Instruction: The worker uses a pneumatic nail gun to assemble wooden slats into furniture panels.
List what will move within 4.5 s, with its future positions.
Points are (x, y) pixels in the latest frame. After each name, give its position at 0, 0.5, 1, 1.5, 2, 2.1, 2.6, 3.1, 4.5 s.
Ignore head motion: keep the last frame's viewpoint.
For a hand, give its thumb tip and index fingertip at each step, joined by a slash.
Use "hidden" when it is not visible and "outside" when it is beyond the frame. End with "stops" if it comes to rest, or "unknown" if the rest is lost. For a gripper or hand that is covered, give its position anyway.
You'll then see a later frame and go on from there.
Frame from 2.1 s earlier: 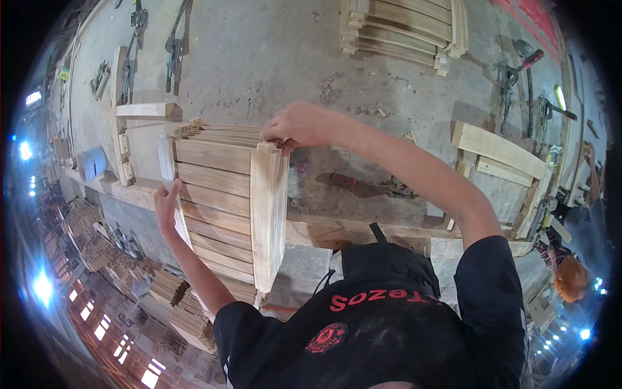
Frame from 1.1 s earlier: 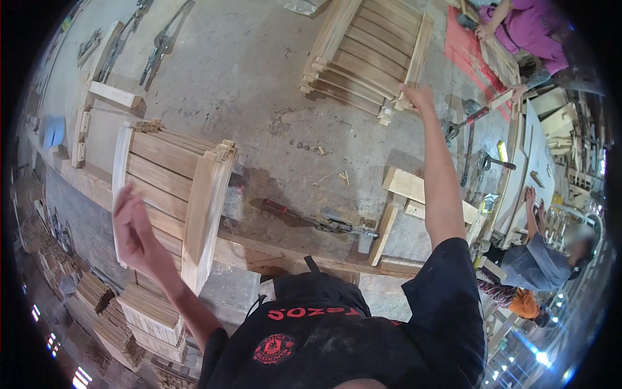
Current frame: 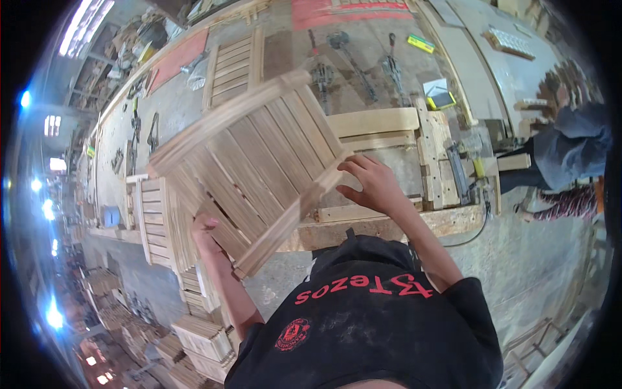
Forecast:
slatted wooden panel: (255, 170) (335, 173) (356, 178) (365, 177) (361, 178) (359, 177) (357, 175) (358, 174) (362, 177)
metal toggle clamp with worn red handle: (250, 196) (250, 196) (250, 196) (250, 196) (250, 196) (250, 196) (250, 196) (250, 196) (273, 194)
left hand: (211, 219)/(216, 198) (277, 180)/(275, 182) (317, 185)/(299, 180) (310, 199)/(297, 195) (310, 198)/(304, 198) (310, 199)/(303, 199) (195, 193)/(204, 195) (239, 194)/(248, 194) (274, 190)/(271, 192)
right hand: (341, 186)/(344, 170) (362, 212)/(370, 202) (378, 201)/(386, 203) (388, 199)/(392, 200) stops

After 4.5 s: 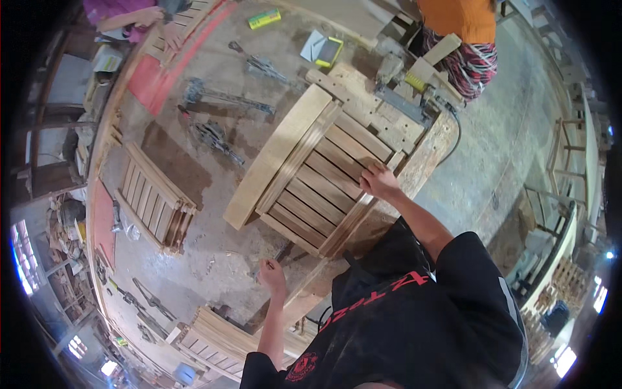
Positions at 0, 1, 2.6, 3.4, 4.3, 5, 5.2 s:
pneumatic nail gun: (408, 92) (408, 92) hidden hidden (406, 88) (405, 105) (382, 110)
metal toggle clamp with worn red handle: (272, 261) (264, 263) (263, 275) (270, 274) (263, 269) (263, 269) (265, 261)
metal toggle clamp with bright red handle: (209, 136) (209, 136) (203, 138) (208, 149) (211, 139) (215, 134) (215, 134)
left hand: (270, 260)/(270, 263) (271, 258)/(273, 262) (277, 261)/(278, 263) (279, 286)/(284, 284) (211, 142)/(220, 151) (226, 189)/(230, 194) (258, 255)/(259, 261)
right hand: (362, 179)/(366, 177) (225, 44)/(227, 47) (159, 112)/(166, 119) (210, 151)/(211, 149) (409, 86)/(410, 67) (401, 95)/(402, 98) (373, 98)/(377, 104)

